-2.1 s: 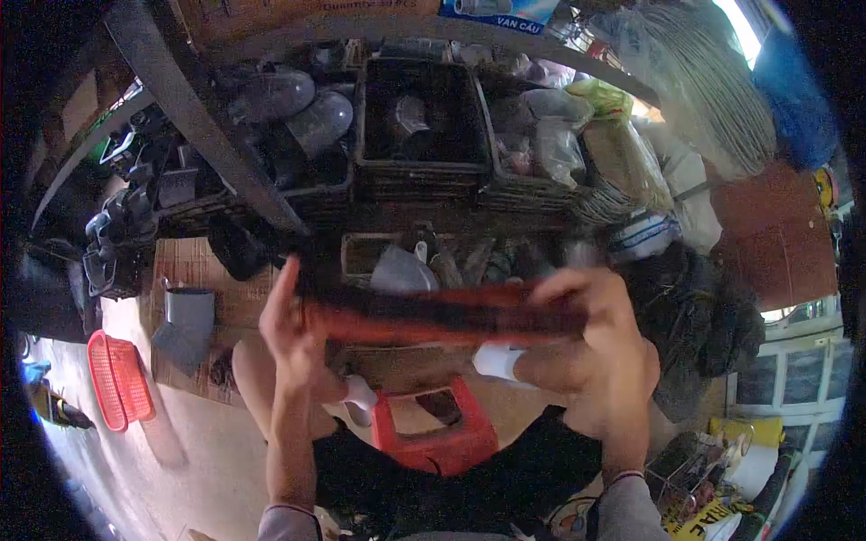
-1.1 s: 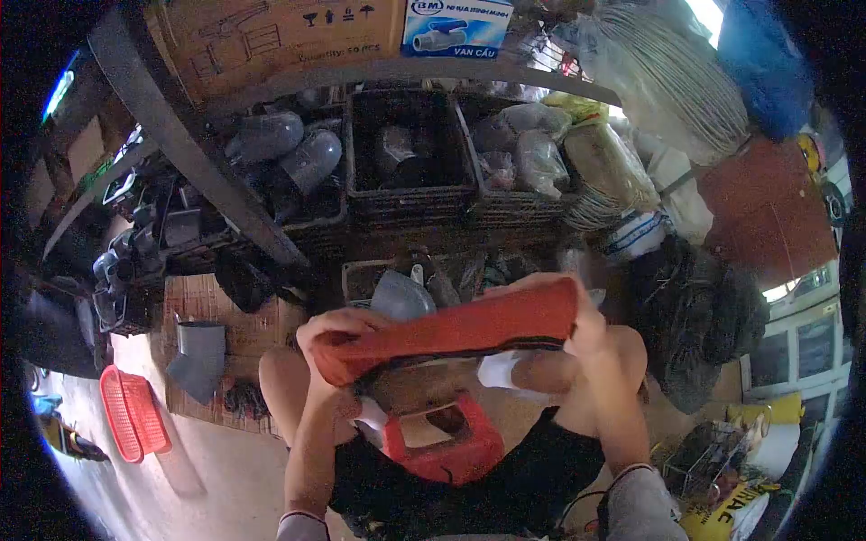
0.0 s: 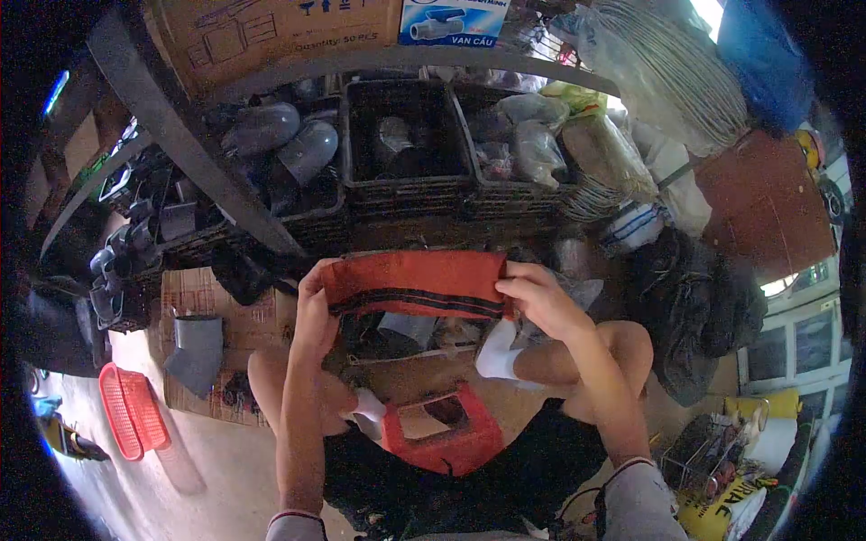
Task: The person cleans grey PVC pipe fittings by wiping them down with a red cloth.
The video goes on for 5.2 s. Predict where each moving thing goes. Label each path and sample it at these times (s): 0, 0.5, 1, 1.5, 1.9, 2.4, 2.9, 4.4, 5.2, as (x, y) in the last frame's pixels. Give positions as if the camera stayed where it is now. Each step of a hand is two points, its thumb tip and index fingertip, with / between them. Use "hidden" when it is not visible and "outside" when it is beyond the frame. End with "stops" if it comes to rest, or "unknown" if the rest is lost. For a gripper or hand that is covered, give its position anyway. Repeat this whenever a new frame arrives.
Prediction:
red cloth with black stripes: (417, 281) (411, 302) (415, 300) (440, 272) (464, 245) (468, 249) (423, 291) (411, 308) (423, 296)
left hand: (340, 279)/(346, 264) (331, 293)/(335, 286) (316, 332)/(319, 322) (346, 313)/(369, 308) (351, 168)/(409, 133) (338, 220)/(355, 203) (344, 273)/(365, 271) (377, 276)/(430, 269) (385, 280)/(425, 272)
right hand: (501, 284)/(484, 274) (514, 311)/(487, 300) (525, 260)/(507, 252) (542, 223)/(530, 209) (542, 211)/(526, 200) (578, 225)/(564, 210) (485, 264)/(472, 264) (483, 242)/(454, 266) (455, 258)/(466, 245)

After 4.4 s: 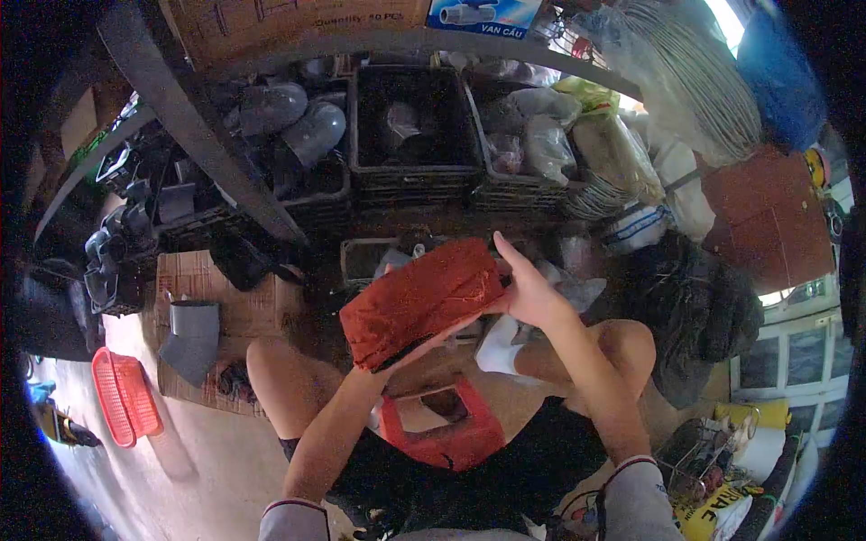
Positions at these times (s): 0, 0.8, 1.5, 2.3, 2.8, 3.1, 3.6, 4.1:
red cloth with black stripes: (422, 302) (434, 290) (411, 287) (440, 320) (451, 309) (442, 323) (390, 309) (402, 332)
left hand: (388, 267)/(442, 263) (394, 271)/(437, 265) (383, 255)/(430, 236) (418, 277)/(419, 282) (441, 285)/(450, 277) (426, 297)/(437, 292) (380, 338)/(388, 304) (394, 361)/(389, 331)
right hand: (499, 238)/(467, 261) (472, 253)/(482, 240) (452, 251)/(458, 238) (446, 307)/(457, 295) (475, 283)/(473, 278) (472, 305)/(464, 299) (428, 140)/(421, 142) (392, 132)/(391, 132)

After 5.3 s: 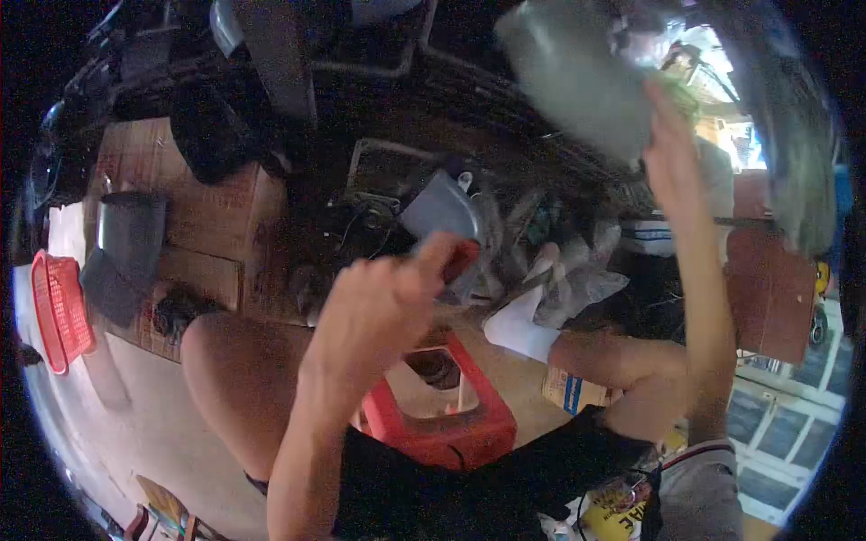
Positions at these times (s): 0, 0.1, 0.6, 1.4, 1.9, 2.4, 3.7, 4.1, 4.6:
red cloth with black stripes: (457, 260) (413, 235) (370, 201) (579, 239) (581, 230) (723, 351) hidden outside outside
large light grey PVC elbow: (579, 81) (598, 149) (549, 311) (565, 286) (538, 290) (622, 359) (361, 492) (236, 523) (240, 513)
left hand: (425, 288)/(438, 247) (396, 257)/(399, 212) (312, 204)/(308, 161) (542, 282)/(515, 206) (443, 260)/(498, 246) (584, 444)/(542, 265) outside/(198, 496) outside outside/(169, 529)
right hand: (658, 109)/(644, 84) (684, 188)/(674, 157) (575, 351)/(562, 337) (622, 316)/(617, 294) (670, 399)/(709, 356) (711, 379)/(751, 294) unknown

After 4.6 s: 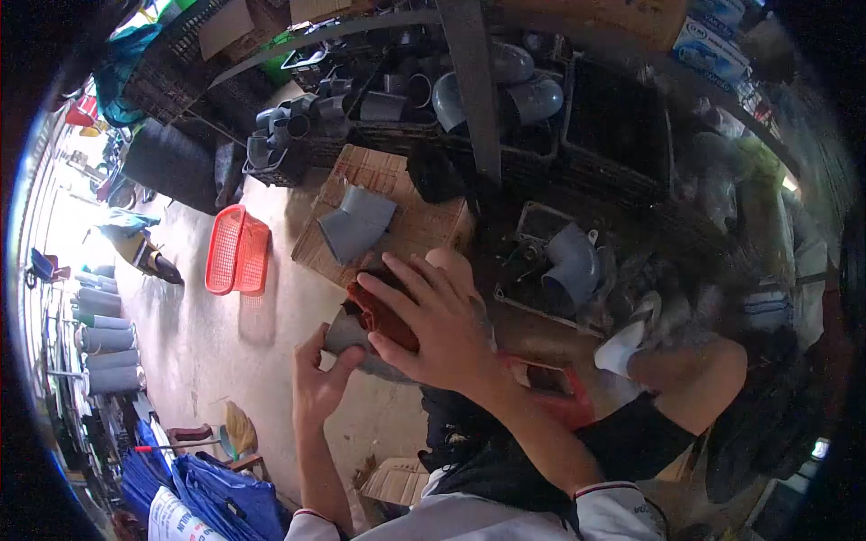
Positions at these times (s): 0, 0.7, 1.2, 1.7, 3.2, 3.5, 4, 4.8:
red cloth with black stripes: (382, 311) (400, 339) (458, 285) (465, 294) (504, 313) (519, 333) (498, 307) (488, 310)
large light grey PVC elbow: (392, 345) (405, 310) (407, 322) (405, 320) (442, 313) (469, 299) (445, 297) (451, 299)
left hand: (356, 352)/(334, 330) (353, 342)/(320, 321) (315, 320)/(333, 355) (311, 319)/(331, 348) (376, 333)/(358, 331) (402, 310)/(399, 296) (410, 295)/(390, 320) (404, 289)/(386, 316)
right hand: (384, 335)/(373, 277) (395, 361)/(395, 299) (460, 300)/(463, 269) (462, 317)/(470, 271) (505, 314)/(505, 288) (528, 332)/(526, 310) (486, 321)/(503, 267) (499, 309)/(496, 282)

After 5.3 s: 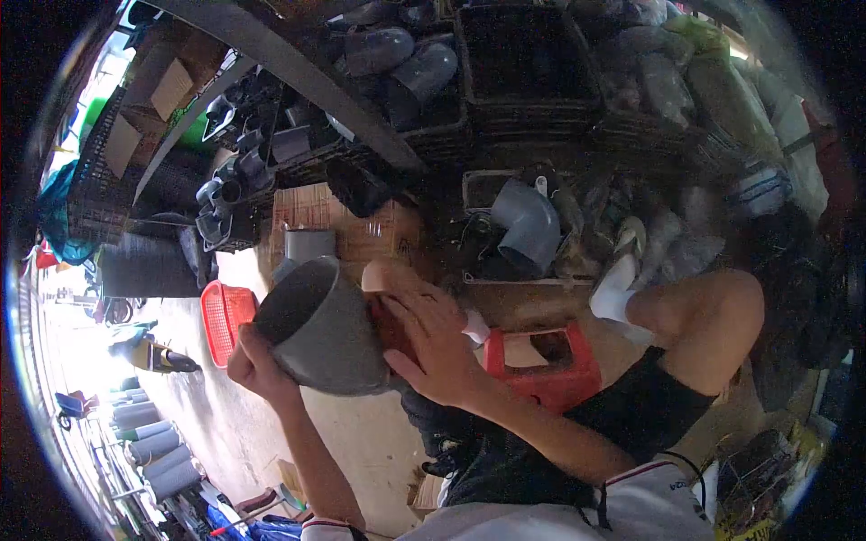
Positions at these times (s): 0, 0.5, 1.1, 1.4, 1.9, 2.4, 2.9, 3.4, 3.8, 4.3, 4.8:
red cloth with black stripes: (390, 329) (384, 331) (376, 335) (345, 371) (356, 336) (302, 372) (385, 362) (395, 381) (367, 302) (366, 391) (398, 343)
large light grey PVC elbow: (329, 331) (376, 333) (329, 329) (326, 343) (323, 360) (334, 356) (354, 355) (356, 356) (351, 353) (358, 332) (357, 337)
left hand: (241, 326)/(264, 359) (322, 353)/(323, 369) (244, 351)/(268, 345) (305, 366)/(304, 378) (339, 392)/(318, 386) (367, 419)/(341, 392) (365, 412)/(341, 403) (305, 347)/(323, 375) (302, 322)/(311, 350) (287, 317)/(305, 343) (267, 332)/(297, 347)
right hand: (391, 346)/(395, 294) (400, 291)/(384, 266) (378, 378)/(375, 306) (346, 404)/(341, 341) (353, 352)/(355, 296) (317, 394)/(295, 334) (389, 380)/(385, 321) (398, 415)/(393, 346) (356, 319)/(356, 256) (372, 407)/(356, 367) (396, 356)/(386, 307)

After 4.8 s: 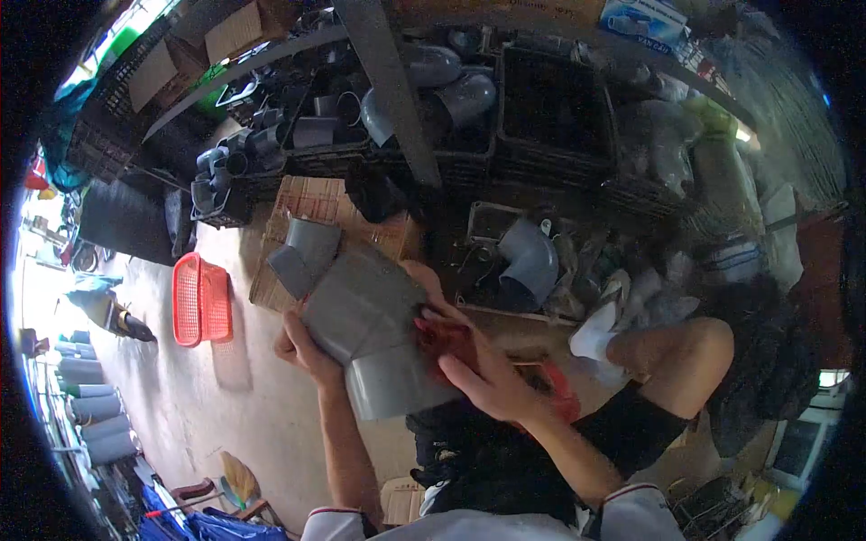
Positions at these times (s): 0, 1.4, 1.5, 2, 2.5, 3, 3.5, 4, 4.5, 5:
red cloth with black stripes: (442, 344) (377, 239) (370, 263) (406, 386) (354, 279) (354, 255) (388, 267) (438, 420) (478, 396) (389, 263)
large light grey PVC elbow: (379, 335) (402, 332) (395, 343) (378, 319) (401, 346) (406, 348) (403, 361) (390, 345) (444, 323) (414, 349)
left hand: (284, 313)/(311, 336) (323, 268)/(334, 300) (313, 274)/(331, 299) (293, 264)/(323, 270) (320, 268)/(337, 294) (325, 280)/(348, 295) (326, 283)/(345, 293) (359, 297)/(376, 300) (404, 233)/(417, 246) (331, 305)/(332, 297)
right hand: (443, 355)/(433, 308) (374, 256)/(370, 240) (376, 281)/(373, 254) (411, 412)/(394, 363) (362, 292)/(351, 258) (350, 274)/(345, 246) (387, 285)/(386, 250) (433, 460)/(418, 417) (475, 429)/(458, 389) (387, 285)/(385, 245)

